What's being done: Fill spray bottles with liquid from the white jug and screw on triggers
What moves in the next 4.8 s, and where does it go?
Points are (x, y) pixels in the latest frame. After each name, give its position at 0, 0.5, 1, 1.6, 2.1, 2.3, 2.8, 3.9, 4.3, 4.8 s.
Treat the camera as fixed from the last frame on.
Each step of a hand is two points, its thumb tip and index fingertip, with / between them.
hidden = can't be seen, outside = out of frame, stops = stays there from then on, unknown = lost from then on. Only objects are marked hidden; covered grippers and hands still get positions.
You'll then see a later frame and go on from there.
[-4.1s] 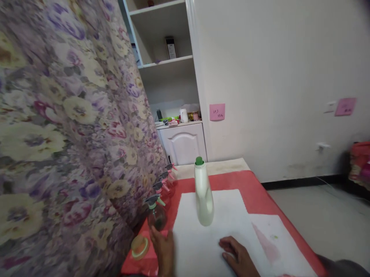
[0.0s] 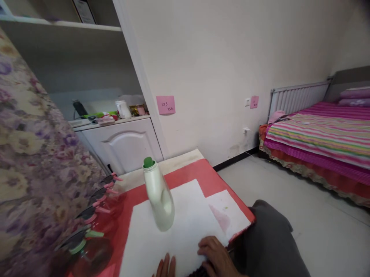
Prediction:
right hand: (207, 263)/(199, 255) (203, 265)/(197, 255) (210, 265)/(203, 265) (197, 263)/(191, 258) outside/(173, 262) outside/(173, 264) outside/(174, 265) outside/(174, 261) outside/(177, 258) (195, 273)/(182, 253)

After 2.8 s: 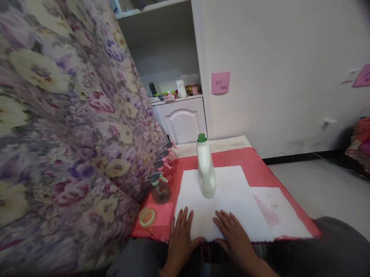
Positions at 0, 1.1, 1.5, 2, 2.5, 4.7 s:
left hand: (201, 237)/(193, 212) (207, 230)/(204, 210) (206, 229)/(203, 208) (207, 233)/(203, 210) (217, 230)/(213, 207) (207, 213)/(199, 196)
right hand: (221, 237)/(213, 220) (218, 236)/(213, 217) (220, 237)/(216, 216) (229, 234)/(221, 216) (223, 233)/(220, 216) (218, 217)/(216, 206)

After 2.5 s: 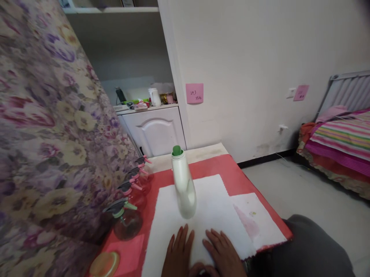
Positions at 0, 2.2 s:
left hand: (200, 262)/(194, 233) (188, 241)/(178, 221)
right hand: (207, 265)/(203, 242) (202, 242)/(199, 227)

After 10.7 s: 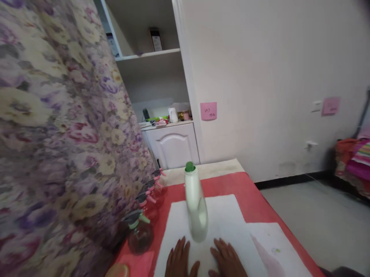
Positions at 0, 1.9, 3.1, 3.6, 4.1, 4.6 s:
right hand: (212, 272)/(210, 251) outside/(217, 259) outside/(215, 257) (221, 275)/(216, 256) stops

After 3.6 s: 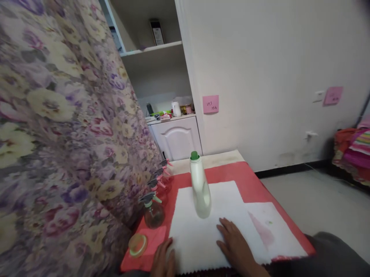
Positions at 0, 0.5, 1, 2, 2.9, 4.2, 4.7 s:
left hand: (171, 254)/(172, 242) (205, 237)/(202, 224) stops

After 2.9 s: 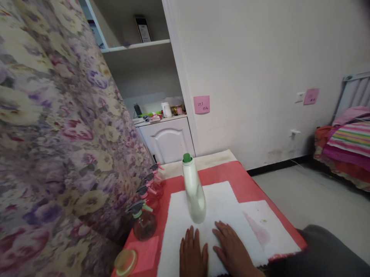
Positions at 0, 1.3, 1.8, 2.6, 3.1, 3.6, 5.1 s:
left hand: (200, 244)/(198, 231) (201, 243)/(197, 230) (200, 243)/(197, 230) (200, 243)/(197, 230) (200, 243)/(197, 229) (199, 243)/(197, 230) (208, 246)/(206, 232)

